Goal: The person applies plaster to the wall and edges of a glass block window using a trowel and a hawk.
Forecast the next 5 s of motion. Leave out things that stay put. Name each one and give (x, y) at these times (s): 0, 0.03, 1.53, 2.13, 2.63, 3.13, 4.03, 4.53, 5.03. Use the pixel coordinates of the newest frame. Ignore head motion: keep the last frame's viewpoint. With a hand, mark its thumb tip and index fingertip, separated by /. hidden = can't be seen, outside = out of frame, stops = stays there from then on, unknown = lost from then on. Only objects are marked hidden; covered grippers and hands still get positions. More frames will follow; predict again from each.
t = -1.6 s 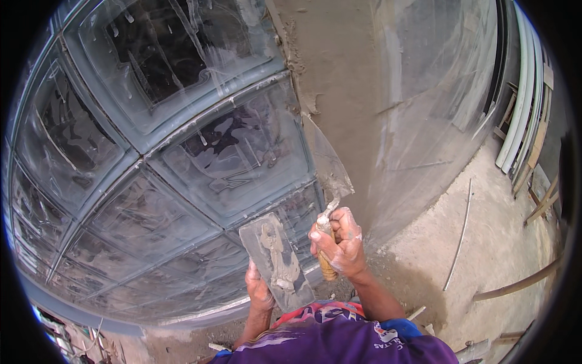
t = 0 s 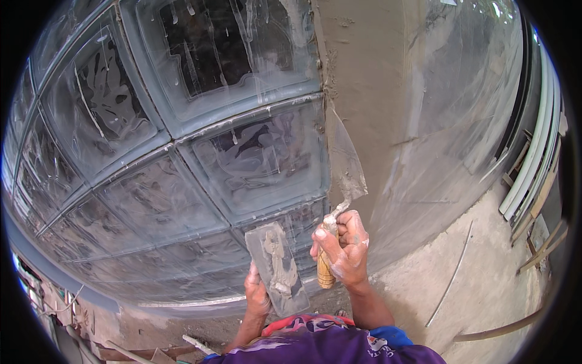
pointed trowel with wooden handle: (349, 180) (350, 182) (365, 212) (387, 127) (422, 67) (365, 169) (349, 214) (352, 228) (351, 237)
rectangular plastering hawk: (276, 268) (277, 269) hidden (289, 265) (286, 266) (289, 268) (282, 268) stops
right hand: (318, 231)/(330, 228) (319, 233)/(330, 230) (353, 251)/(362, 244) (415, 178)/(426, 154) (447, 136)/(456, 131) (394, 202)/(395, 198) (322, 258)/(325, 247) (331, 265)/(334, 259) (330, 270)/(336, 266)

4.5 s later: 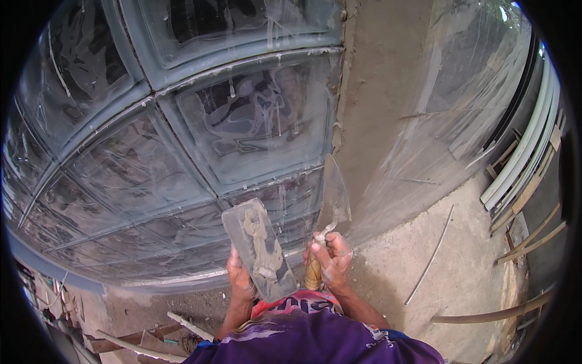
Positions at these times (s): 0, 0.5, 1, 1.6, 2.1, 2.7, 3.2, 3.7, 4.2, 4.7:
pointed trowel with wooden handle: (336, 206) (335, 215) (322, 215) (318, 233) (319, 219) (318, 215) (322, 224) (320, 218) (320, 229) (321, 214)
right hand: (313, 245)/(316, 238) (312, 250)/(318, 245) (298, 243)/(306, 239) (295, 258)/(306, 252) (292, 246)/(304, 239) (291, 241)/(300, 236) (299, 250)/(305, 245) (296, 242)/(302, 239) (298, 255)/(305, 249) (295, 244)/(302, 239)

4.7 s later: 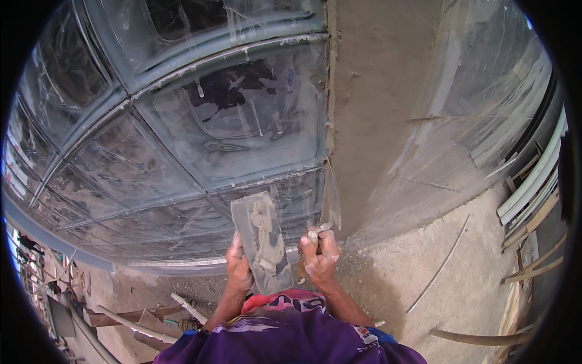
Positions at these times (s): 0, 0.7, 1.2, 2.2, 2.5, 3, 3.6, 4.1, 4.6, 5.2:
pointed trowel with wooden handle: (332, 212) (406, 224) (353, 240) (366, 203) (367, 191) (380, 182) (353, 206) (365, 202) (367, 218) (375, 219)
rectangular plastering hawk: (262, 243) (274, 238) (287, 231) (298, 242) (290, 245) (285, 249) (264, 253) (259, 250) (260, 252) (264, 252)
left hand: (251, 248)/(252, 225) (259, 242)/(260, 218) (274, 241)/(267, 204) (284, 254)/(286, 221) (279, 251)/(283, 226) (272, 255)/(278, 229) (255, 258)/(262, 233) (248, 254)/(260, 236) (247, 254)/(259, 236) (251, 253)/(266, 236)
right hand: (303, 240)/(310, 235) (391, 238)/(385, 237) (368, 279)/(358, 271) (375, 238)/(385, 227) (364, 234)/(374, 224) (377, 234)/(379, 228) (320, 235)/(325, 233) (326, 233)/(337, 233) (332, 245)/(341, 253) (337, 248)/(345, 258)

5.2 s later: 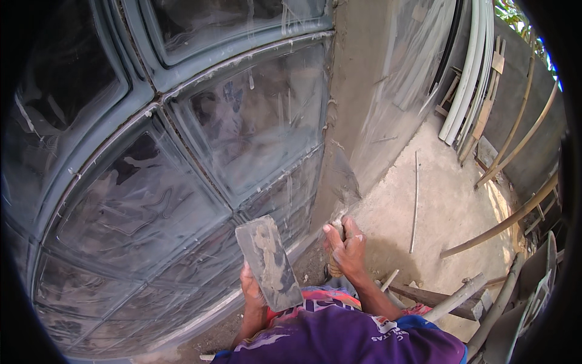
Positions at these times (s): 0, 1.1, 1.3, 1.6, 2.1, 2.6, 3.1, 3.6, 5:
pointed trowel with wooden handle: (345, 188) (342, 122) (348, 116) (365, 142) (336, 155) (329, 188) (334, 180) (327, 132) (309, 207)
rectangular plastering hawk: (268, 263) (274, 262) (277, 260) (274, 262) (264, 266) (260, 270) (271, 264) (286, 264) (271, 269)
left hand: (260, 269)/(261, 249) (261, 269)/(265, 243) (265, 266)/(267, 241) (263, 268)/(263, 243) (256, 271)/(254, 247) (250, 277)/(251, 252) (261, 271)/(260, 246) (279, 272)/(269, 247) (264, 277)/(254, 255)
right hand: (327, 226)/(337, 231) (377, 152)/(381, 153) (390, 137)/(387, 136) (380, 195)/(365, 183) (316, 200)/(316, 196) (316, 231)/(317, 227) (365, 203)/(367, 191) (376, 140)/(373, 134) (303, 240)/(306, 237)

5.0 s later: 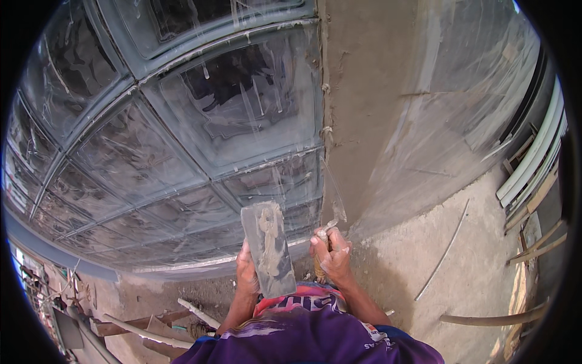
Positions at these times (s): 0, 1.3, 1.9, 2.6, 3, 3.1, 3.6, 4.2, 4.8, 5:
pointed trowel with wooden handle: (335, 206) (335, 172) (335, 155) (329, 172) (330, 193) (328, 195) (333, 189) (332, 182) (331, 174) (325, 150)
right hand: (314, 236)/(318, 235) (307, 212)/(308, 212) (304, 194)/(305, 196) (304, 203)/(308, 203) (303, 223)/(305, 222) (303, 225)/(306, 224) (304, 218)/(307, 218) (305, 217)/(307, 217) (301, 211)/(303, 210) (293, 197)/(298, 196)

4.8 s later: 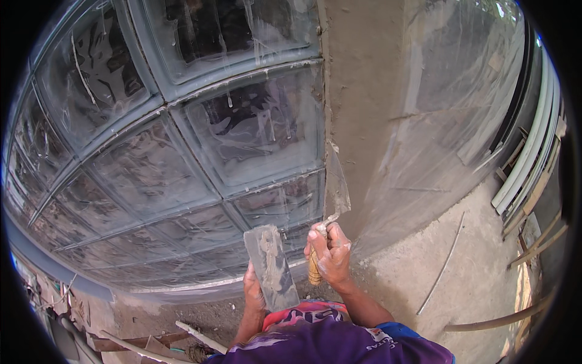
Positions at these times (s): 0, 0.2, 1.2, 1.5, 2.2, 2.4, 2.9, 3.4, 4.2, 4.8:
pointed trowel with wooden handle: (337, 196) (333, 173) (341, 137) (339, 191) (353, 177) (355, 159) (378, 83) (331, 75) (363, 166) (328, 147)
rectangular plastering hawk: (271, 268) (271, 266) (272, 267) (272, 268) (276, 266) (276, 265) (281, 263) (284, 261) (282, 258) (272, 262)
left hand: (262, 271)/(262, 253) (263, 272)/(264, 252) (263, 271)/(264, 251) (261, 270)/(265, 254) (265, 269)/(269, 249) (266, 269)/(269, 248) (270, 265)/(274, 245) (273, 263)/(278, 244) (271, 261)/(275, 240) (264, 265)/(263, 245)
right hand: (311, 232)/(313, 231) (304, 218)/(308, 217) (304, 185)/(308, 189) (312, 228)/(312, 231) (372, 203)/(390, 196) (378, 188)/(390, 177) (405, 130)/(432, 132) (387, 104)/(405, 112) (357, 228)/(349, 222) (302, 203)/(306, 201)

